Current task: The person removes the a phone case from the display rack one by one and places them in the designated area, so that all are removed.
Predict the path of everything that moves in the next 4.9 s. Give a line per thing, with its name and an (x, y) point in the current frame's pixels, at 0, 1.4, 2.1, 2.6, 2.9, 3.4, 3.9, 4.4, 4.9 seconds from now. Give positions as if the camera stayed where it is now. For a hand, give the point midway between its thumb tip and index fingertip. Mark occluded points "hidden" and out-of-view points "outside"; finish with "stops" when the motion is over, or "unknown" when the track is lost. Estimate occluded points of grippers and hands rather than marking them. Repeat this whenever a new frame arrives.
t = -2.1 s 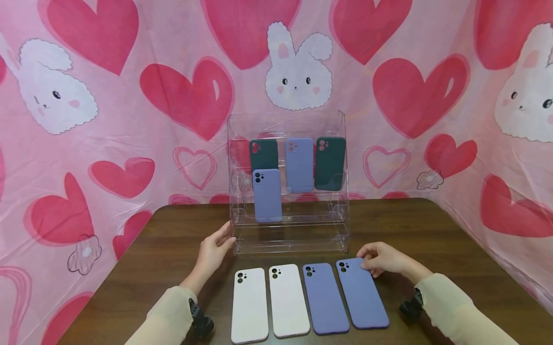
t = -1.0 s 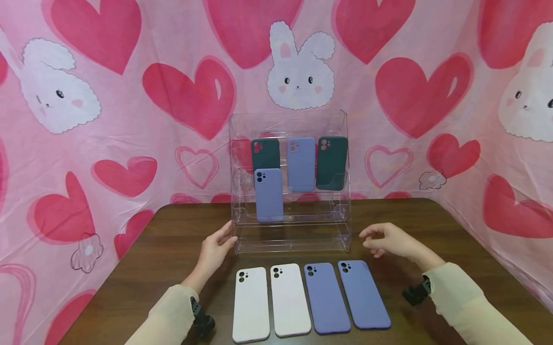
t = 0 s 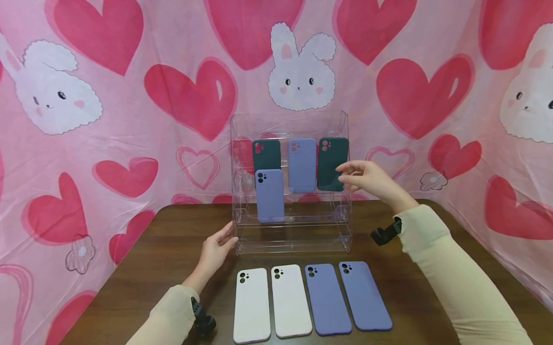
lavender phone case: (270, 196) (270, 196) (270, 197) (271, 198) (275, 193) (292, 186) (307, 193) (325, 216) (349, 242)
right hand: (339, 174) (283, 173) (278, 176) (280, 177) (286, 173) (307, 164) (325, 172) (342, 191) (360, 213)

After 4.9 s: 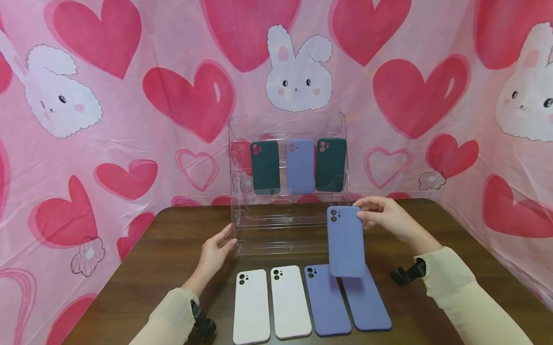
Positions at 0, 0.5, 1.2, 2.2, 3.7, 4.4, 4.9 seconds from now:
lavender phone case: (347, 241) (374, 261) (398, 284) (400, 291) stops
right hand: (358, 213) (382, 232) (400, 256) (396, 265) (392, 220) (379, 157) (359, 139)

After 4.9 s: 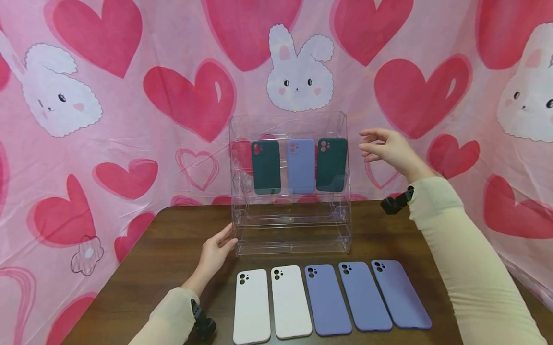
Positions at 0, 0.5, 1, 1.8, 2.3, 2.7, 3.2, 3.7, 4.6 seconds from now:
dark green phone case: (332, 165) (332, 165) (332, 164) (333, 167) (335, 160) (338, 154) (340, 147) (355, 158) (385, 193)
right hand: (360, 139) (348, 137) (344, 140) (347, 144) (352, 140) (356, 134) (362, 127) (378, 133) (408, 165)

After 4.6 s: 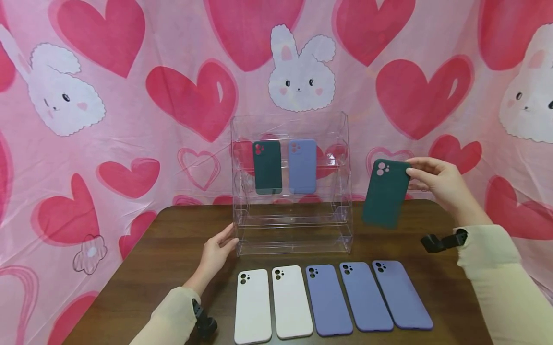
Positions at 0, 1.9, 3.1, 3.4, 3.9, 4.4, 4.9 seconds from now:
dark green phone case: (386, 194) hidden (443, 294) stops

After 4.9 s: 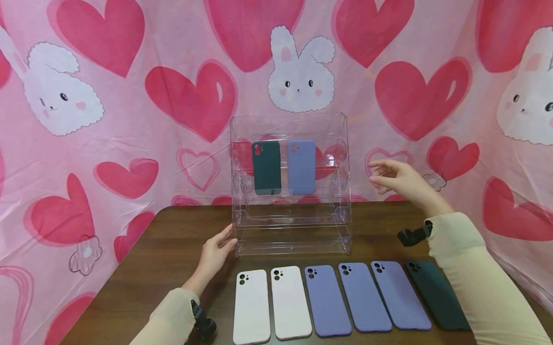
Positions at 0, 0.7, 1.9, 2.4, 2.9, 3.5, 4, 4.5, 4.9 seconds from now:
lavender phone case: (302, 167) (302, 167) (302, 167) (301, 167) (303, 168) (312, 161) (324, 160) (352, 167) (373, 172)
right hand: (371, 172) (341, 153) (316, 151) (314, 155) (315, 161) (324, 157) (338, 155) (367, 161) (388, 166)

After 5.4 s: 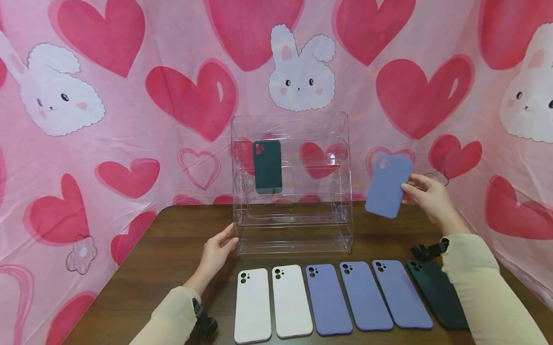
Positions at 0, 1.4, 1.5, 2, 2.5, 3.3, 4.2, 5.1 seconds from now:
lavender phone case: (388, 186) (388, 228) (388, 230) (387, 233) stops
right hand: (405, 181) (401, 222) (400, 223) (398, 228) (397, 232) (399, 227) (382, 181) (328, 162)

